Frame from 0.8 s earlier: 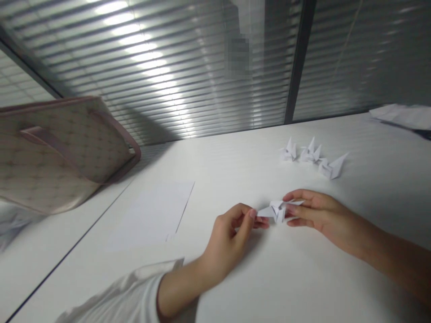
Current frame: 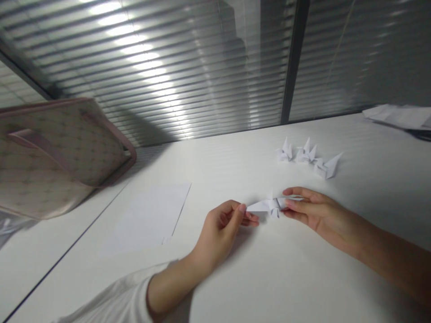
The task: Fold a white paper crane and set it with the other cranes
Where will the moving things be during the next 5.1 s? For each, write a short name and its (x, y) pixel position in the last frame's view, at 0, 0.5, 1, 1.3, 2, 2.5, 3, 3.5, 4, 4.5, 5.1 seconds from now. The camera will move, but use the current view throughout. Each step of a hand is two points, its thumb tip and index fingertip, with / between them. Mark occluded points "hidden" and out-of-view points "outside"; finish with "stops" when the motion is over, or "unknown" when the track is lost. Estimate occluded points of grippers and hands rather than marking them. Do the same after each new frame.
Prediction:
white paper crane: (273, 206) (273, 205) (268, 211) (266, 210) (257, 223) (260, 265) (266, 213) (269, 221) (268, 230) (266, 225) (266, 223)
left hand: (248, 206)/(251, 217) (249, 203)/(250, 218) (258, 207)/(256, 227) (257, 205)/(256, 225) (250, 209)/(250, 221) (256, 249)/(269, 250) (255, 208)/(263, 201) (276, 235)/(269, 209) (281, 251)/(275, 222) (278, 241)/(271, 219) (279, 238)/(269, 216)
right hand: (286, 201)/(285, 195) (284, 201)/(283, 195) (279, 206)/(278, 201) (281, 206)/(280, 201) (291, 197)/(277, 208) (273, 238)/(261, 236) (282, 211)/(281, 207) (291, 215)/(286, 218) (287, 225)/(281, 230) (286, 223)/(284, 226) (281, 214)/(285, 212)

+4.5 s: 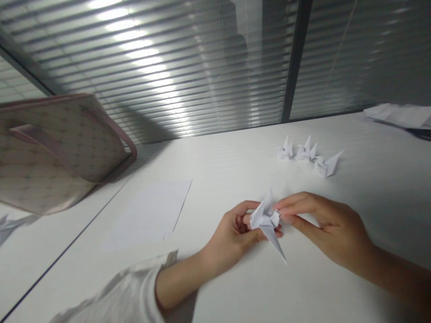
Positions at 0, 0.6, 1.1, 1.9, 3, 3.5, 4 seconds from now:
white paper crane: (266, 221) (266, 219) (262, 218) (263, 230) (270, 233) (268, 225) (269, 222)
left hand: (278, 236)/(271, 215) (278, 233)/(269, 212) (256, 223)/(259, 211) (251, 224)/(265, 215) (272, 248)/(274, 239) (275, 234)/(274, 241) (278, 234)/(276, 233)
right hand: (285, 219)/(284, 221) (281, 210)/(285, 208) (280, 217)/(283, 218) (281, 230)/(285, 233) (277, 226)/(282, 227) (280, 219)/(280, 225) (278, 221)/(279, 228)

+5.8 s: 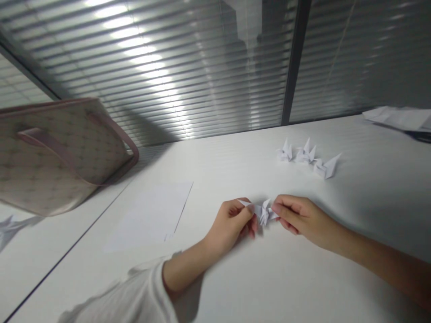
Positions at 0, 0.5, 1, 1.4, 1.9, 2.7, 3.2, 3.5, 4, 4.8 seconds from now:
white paper crane: (265, 212) (264, 199) (264, 198) (262, 202) (259, 207) (258, 208) (260, 205) (261, 205) (265, 207) (265, 206)
left hand: (255, 206)/(256, 229) (246, 195)/(244, 212) (246, 193)/(246, 209) (246, 192)/(244, 209) (255, 191)/(247, 200) (251, 189)/(247, 205) (248, 187)/(249, 202) (251, 190)/(251, 203) (252, 188)/(256, 208) (253, 190)/(256, 207)
right hand: (269, 206)/(280, 221) (277, 193)/(287, 211) (278, 193)/(288, 211) (275, 205)/(282, 219) (269, 225)/(271, 234) (269, 225)/(274, 238) (271, 222)/(281, 236) (275, 221)/(282, 235) (271, 211)/(273, 228) (273, 213)/(282, 228)

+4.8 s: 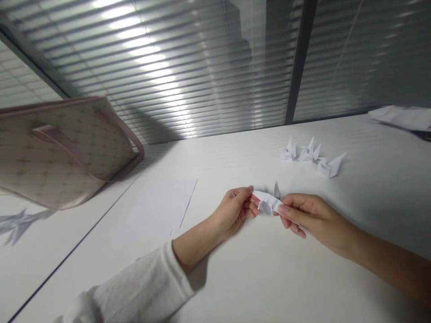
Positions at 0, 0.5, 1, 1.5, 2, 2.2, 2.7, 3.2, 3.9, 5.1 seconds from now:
white paper crane: (268, 203) (272, 210) (267, 206) (264, 205) (266, 215) (266, 212) (270, 196) (273, 201) (275, 202) (281, 207)
left hand: (256, 187)/(259, 204) (271, 200)/(264, 217) (265, 194)/(255, 209) (260, 189)/(246, 208) (265, 197)/(249, 214) (257, 185)/(253, 208) (264, 199)/(258, 191) (268, 201)/(262, 201) (273, 204)/(266, 206) (273, 223)/(272, 242)
right hand: (277, 209)/(285, 225) (274, 213)/(283, 224) (274, 210)/(278, 222) (276, 216)/(285, 233) (274, 212)/(273, 209) (273, 211)/(277, 214) (279, 199)/(281, 201) (276, 218)/(273, 200) (273, 216)/(274, 207) (282, 192)/(283, 200)

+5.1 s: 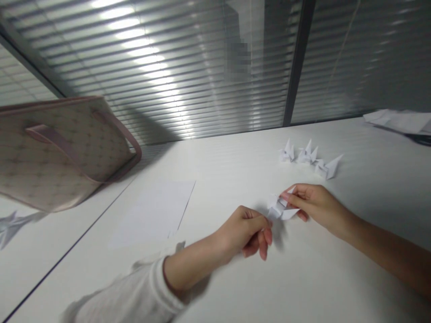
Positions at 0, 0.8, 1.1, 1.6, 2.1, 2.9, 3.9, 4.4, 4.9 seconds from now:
white paper crane: (279, 209) (277, 207) (281, 212) (289, 160) (269, 149) (270, 154) (330, 129) (342, 149) (356, 175)
left hand: (272, 225)/(271, 244) (270, 221)/(264, 208) (282, 224)/(274, 215) (269, 202)/(259, 191) (256, 205)/(260, 199) stops
right hand: (280, 194)/(281, 202) (284, 188)/(280, 196) (282, 192)/(279, 203) (288, 148)/(293, 161) (264, 137)/(265, 139) (269, 140)/(270, 143) (334, 117)/(331, 118) unknown

